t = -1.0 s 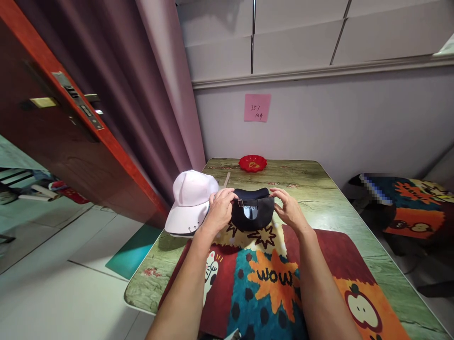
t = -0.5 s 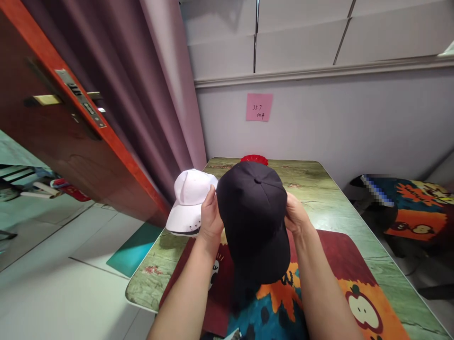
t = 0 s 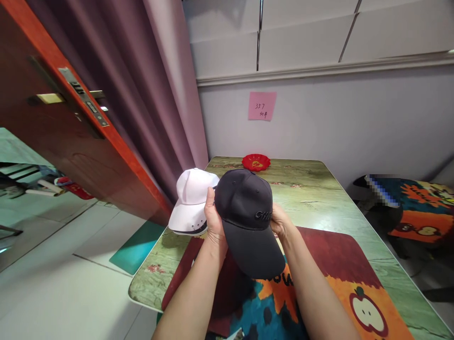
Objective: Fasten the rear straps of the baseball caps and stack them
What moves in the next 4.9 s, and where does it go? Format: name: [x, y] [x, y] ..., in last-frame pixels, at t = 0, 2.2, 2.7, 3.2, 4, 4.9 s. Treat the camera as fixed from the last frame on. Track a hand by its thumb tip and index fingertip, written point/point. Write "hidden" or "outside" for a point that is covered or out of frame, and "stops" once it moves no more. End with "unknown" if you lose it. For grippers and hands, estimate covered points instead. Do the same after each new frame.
black baseball cap: [248, 217] hidden [331, 205] stops
left hand: [212, 187]/[229, 180] [256, 234]/[258, 234] [224, 198]/[219, 187] [200, 180]/[189, 173] [195, 175]/[188, 170] [190, 173]/[186, 172]

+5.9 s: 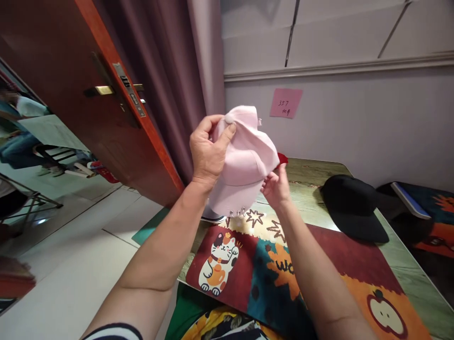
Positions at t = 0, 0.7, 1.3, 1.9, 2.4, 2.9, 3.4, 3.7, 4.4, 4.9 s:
pink baseball cap: [243, 162] [277, 206] [282, 200] [285, 208] [284, 212] [288, 215] [288, 214] [289, 214] stops
left hand: [232, 127]/[224, 123] [248, 182]/[259, 198] [270, 180]/[266, 176] [276, 188]/[276, 188] [276, 189]/[278, 191] [281, 194]/[287, 186] [285, 192]/[286, 185] [288, 194]/[285, 184] [293, 195]/[290, 185] [296, 199]/[290, 190]

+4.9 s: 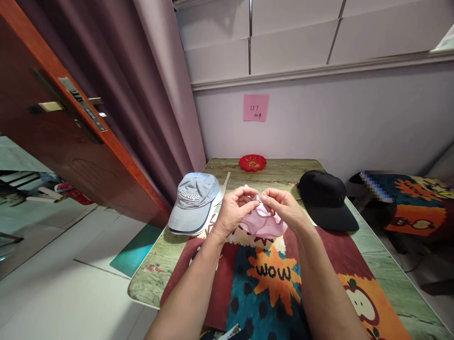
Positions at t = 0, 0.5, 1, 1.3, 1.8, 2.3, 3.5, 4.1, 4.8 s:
pink baseball cap: [262, 221] [260, 222] [260, 221] [260, 220] [256, 220] [255, 221] [255, 209] [257, 207] [255, 214]
left hand: [262, 204]/[258, 195] [260, 203]/[255, 194] [261, 204]/[257, 196] [260, 204]/[256, 196] [256, 204]/[254, 195] [253, 197]/[249, 202] [254, 195]/[249, 199] [255, 199]/[256, 198] [255, 191]/[256, 194]
right hand: [260, 195]/[263, 205] [257, 193]/[261, 203] [257, 196]/[261, 200] [259, 193]/[260, 200] [258, 195]/[256, 194] [251, 202]/[248, 194] [269, 200]/[266, 200] [269, 194]/[262, 194] [254, 197]/[253, 196]

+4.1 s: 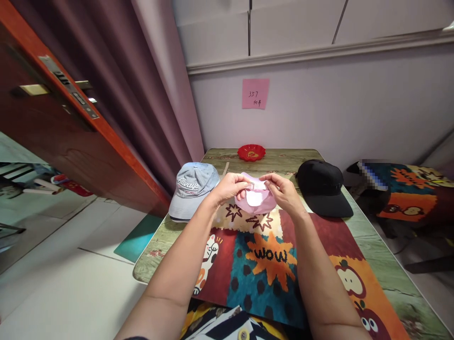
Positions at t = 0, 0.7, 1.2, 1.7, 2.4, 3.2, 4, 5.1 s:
pink baseball cap: [255, 195] [253, 202] [261, 199] [263, 196] [264, 196] [266, 196] [266, 197] [264, 199]
left hand: [253, 187]/[254, 186] [254, 179]/[255, 183] [265, 186]/[261, 177] [269, 183]/[263, 178] [269, 178]/[266, 175] [268, 184]/[269, 180] [267, 186]/[270, 182] [268, 190]/[272, 188]
right hand: [267, 183]/[261, 182] [253, 185]/[251, 185] [271, 171]/[273, 176] [272, 171]/[273, 172] [275, 170]/[276, 174] [271, 175]/[277, 181] [269, 178]/[276, 183] [270, 186]/[273, 190]

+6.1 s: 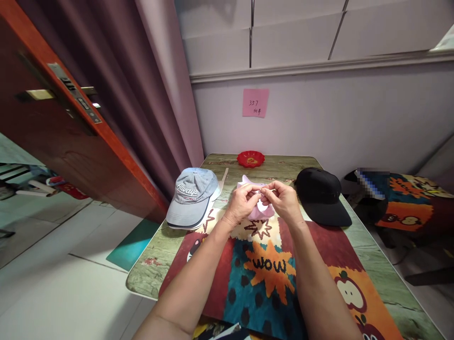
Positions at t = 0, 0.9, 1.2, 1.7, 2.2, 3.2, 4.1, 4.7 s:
pink baseball cap: [260, 205] [257, 203] [257, 204] [256, 205] [256, 206] [254, 207] [253, 206] [252, 200]
left hand: [260, 195]/[265, 193] [258, 194]/[262, 191] [254, 194]/[259, 188] [253, 195]/[260, 194] [256, 196]/[257, 190] [255, 194]/[248, 184] [255, 190]/[253, 188] [247, 191]/[251, 194]
right hand: [260, 188]/[264, 194] [259, 192]/[261, 193] [259, 192]/[259, 193] [257, 193]/[257, 188] [258, 193]/[258, 188] [256, 196]/[252, 191] [258, 197]/[254, 188] [261, 193]/[260, 198]

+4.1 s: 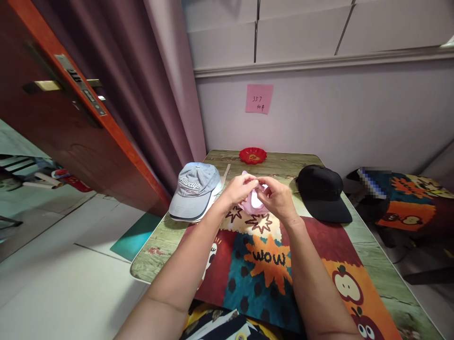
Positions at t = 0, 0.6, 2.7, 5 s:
pink baseball cap: [255, 199] [253, 194] [257, 211] [303, 154]
left hand: [256, 184]/[255, 182] [249, 186]/[253, 188] [230, 180]/[245, 178] [264, 206]/[265, 207]
right hand: [260, 191]/[255, 182] [262, 187]/[261, 193] unknown

